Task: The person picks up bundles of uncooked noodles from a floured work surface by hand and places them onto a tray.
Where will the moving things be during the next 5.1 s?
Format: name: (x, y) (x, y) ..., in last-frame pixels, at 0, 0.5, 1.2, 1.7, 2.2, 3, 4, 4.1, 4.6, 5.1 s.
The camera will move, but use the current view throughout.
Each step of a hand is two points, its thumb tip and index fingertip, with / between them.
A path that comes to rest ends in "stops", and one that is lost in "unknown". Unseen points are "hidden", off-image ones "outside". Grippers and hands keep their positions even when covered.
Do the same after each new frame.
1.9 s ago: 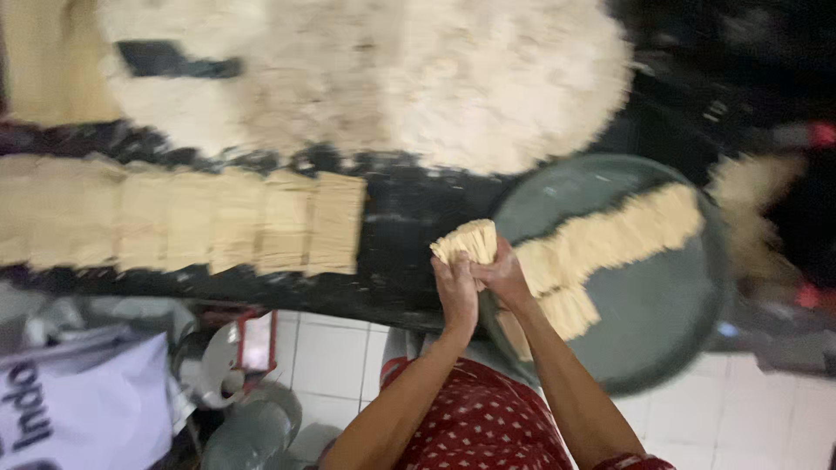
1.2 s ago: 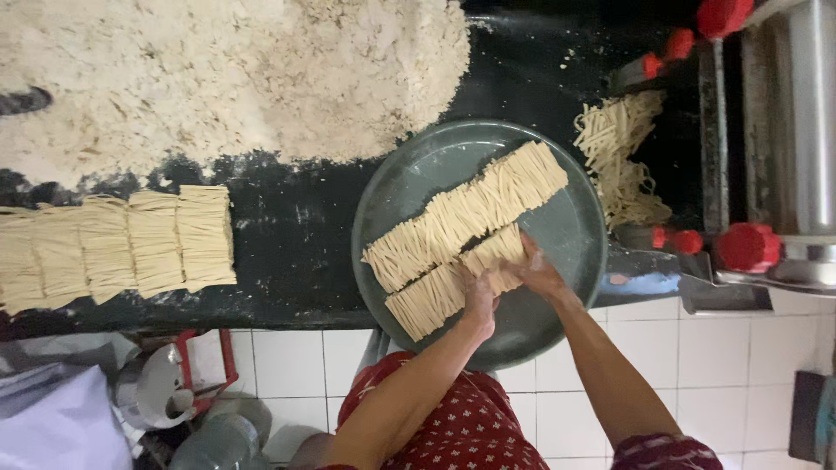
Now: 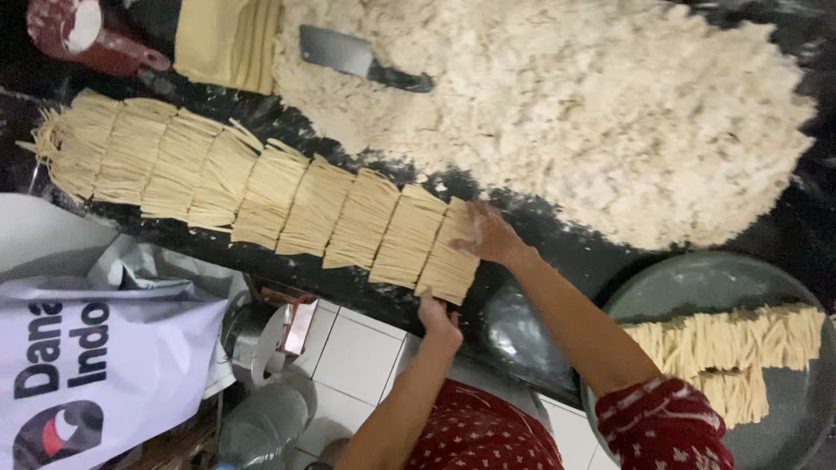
bundle of uncooked noodles: (452, 253) (439, 253) (454, 265) (453, 266) (549, 302) (785, 378) (781, 388) stops
left hand: (429, 286)/(432, 298) (440, 248)/(446, 255) (445, 267)/(435, 269) (447, 263)/(429, 269) (545, 309)/(534, 300) (784, 384)/(750, 371) (402, 297)/(398, 301) (385, 280)/(387, 289) (381, 249)/(384, 271) (396, 228)/(380, 241)
right hand: (447, 245)/(469, 205) (440, 273)/(454, 246) (447, 274)/(471, 256) (446, 277)/(471, 257) (537, 314)/(556, 290) (822, 396)/(793, 357) (544, 271)/(545, 255) (473, 251)/(482, 224) (397, 229)/(418, 202) (406, 245)/(424, 233)

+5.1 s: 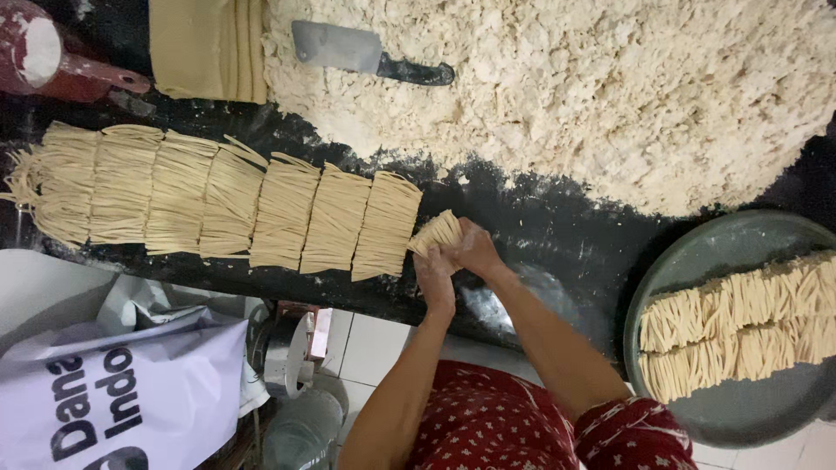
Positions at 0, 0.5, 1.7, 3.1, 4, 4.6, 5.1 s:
bundle of uncooked noodles: (436, 235) (441, 229) (617, 300) (719, 400) stops
left hand: (430, 235)/(410, 247) (442, 226)/(412, 238) (613, 301)/(589, 287) (696, 403)/(644, 381) (362, 261)/(371, 264) (362, 241)/(367, 250) (376, 230)/(367, 248)
right hand: (437, 247)/(451, 230) (437, 244)/(455, 225) (605, 318)/(633, 292) (751, 383)/(748, 384) (370, 211)/(387, 165) (383, 246)/(391, 221) (389, 245)/(405, 221)

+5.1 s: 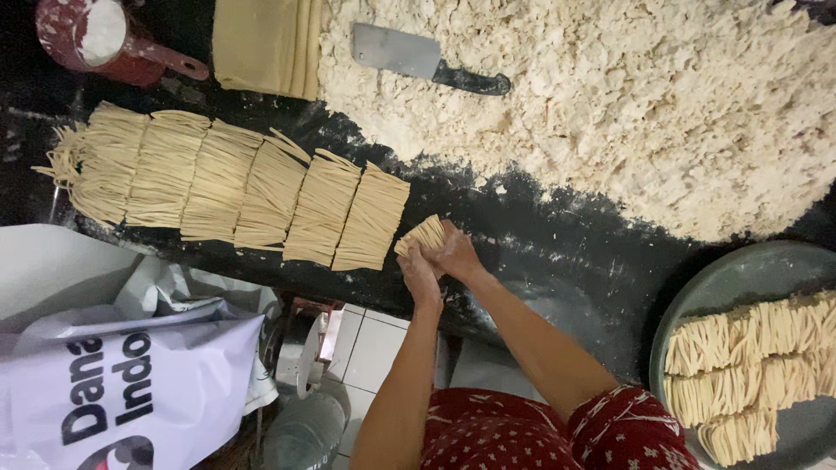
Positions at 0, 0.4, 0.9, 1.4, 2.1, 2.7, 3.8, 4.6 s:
bundle of uncooked noodles: (422, 236) (426, 234) (443, 235) (643, 310) outside (828, 430) stops
left hand: (412, 234)/(397, 251) (422, 234)/(399, 244) (439, 236)/(415, 248) (632, 312)/(616, 303) outside/(787, 398) (823, 460)/(806, 439) (335, 244)/(357, 258) (360, 212)/(350, 228)
right hand: (420, 250)/(437, 227) (420, 249)/(435, 229) (436, 252)/(453, 228) (623, 321)/(640, 294) (824, 436)/(828, 403) outside (354, 200)/(382, 164) (370, 220)/(399, 206)

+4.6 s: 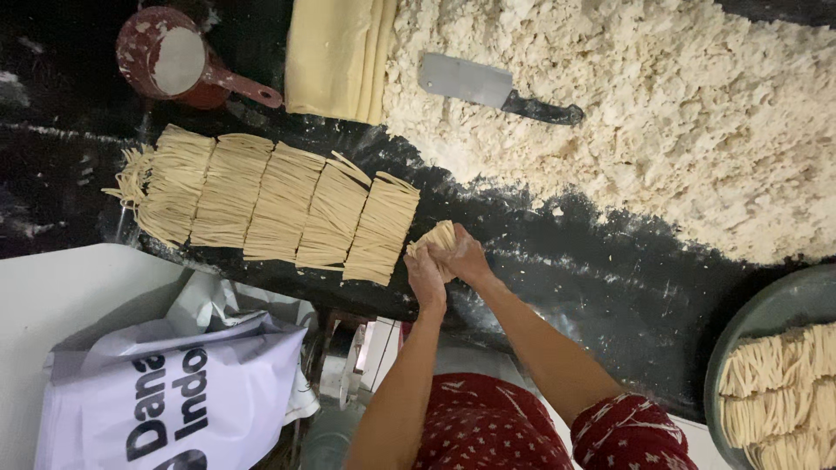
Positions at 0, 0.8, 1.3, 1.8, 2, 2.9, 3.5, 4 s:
bundle of uncooked noodles: (435, 244) (558, 278) (795, 335) (821, 303) (791, 298) (800, 304) stops
left hand: (420, 238)/(404, 250) (544, 278)/(534, 271) (780, 328)/(740, 311) (815, 303)/(792, 298) (785, 289)/(753, 284) (458, 298)/(439, 295) (375, 256)/(364, 277) (372, 243)/(375, 244)
right hand: (427, 244)/(451, 228) (542, 284)/(558, 257) (777, 339)/(788, 314) (817, 311)/(814, 289) (806, 292)/(796, 282) (670, 245)/(670, 215) (360, 212)/(385, 166) (367, 235)/(393, 216)

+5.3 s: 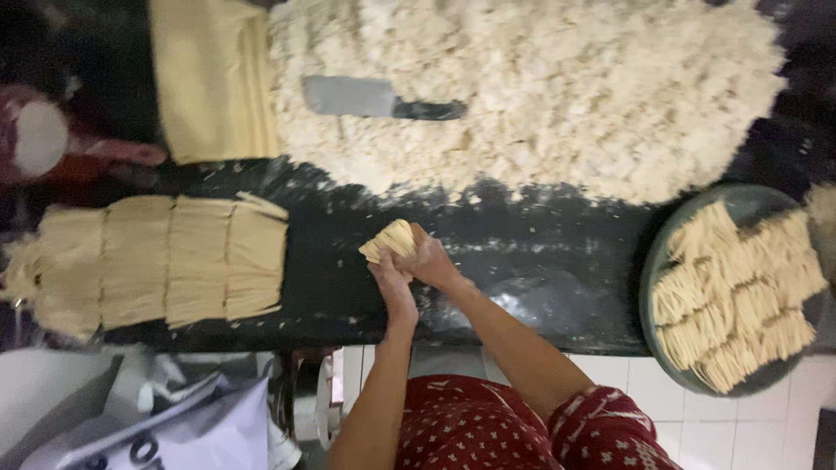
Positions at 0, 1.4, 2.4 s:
bundle of uncooked noodles: (389, 243) (754, 210) (594, 234)
left hand: (384, 241)/(380, 244) (734, 219)/(693, 211) (561, 241)/(543, 235)
right hand: (391, 257)/(404, 231) (735, 223)/(730, 204) (579, 261)/(563, 221)

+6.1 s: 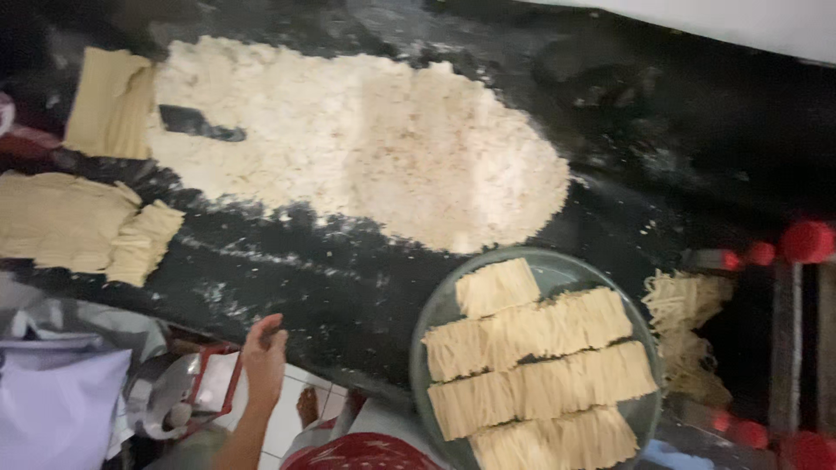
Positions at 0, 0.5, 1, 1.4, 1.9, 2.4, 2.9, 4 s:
bundle of uncooked noodles: (145, 243) (145, 243) (145, 243) (145, 243) (183, 251) (145, 247) (144, 244) (262, 263)
round red tray: hidden hidden (374, 353) (372, 322) (316, 315) stops
left hand: (282, 335)/(279, 319) (175, 327)/(173, 312) (79, 324)/(81, 312) (109, 303)/(112, 292) (144, 296)/(158, 297) (124, 256)/(143, 259) (132, 257)/(143, 259) (260, 273)/(243, 269)

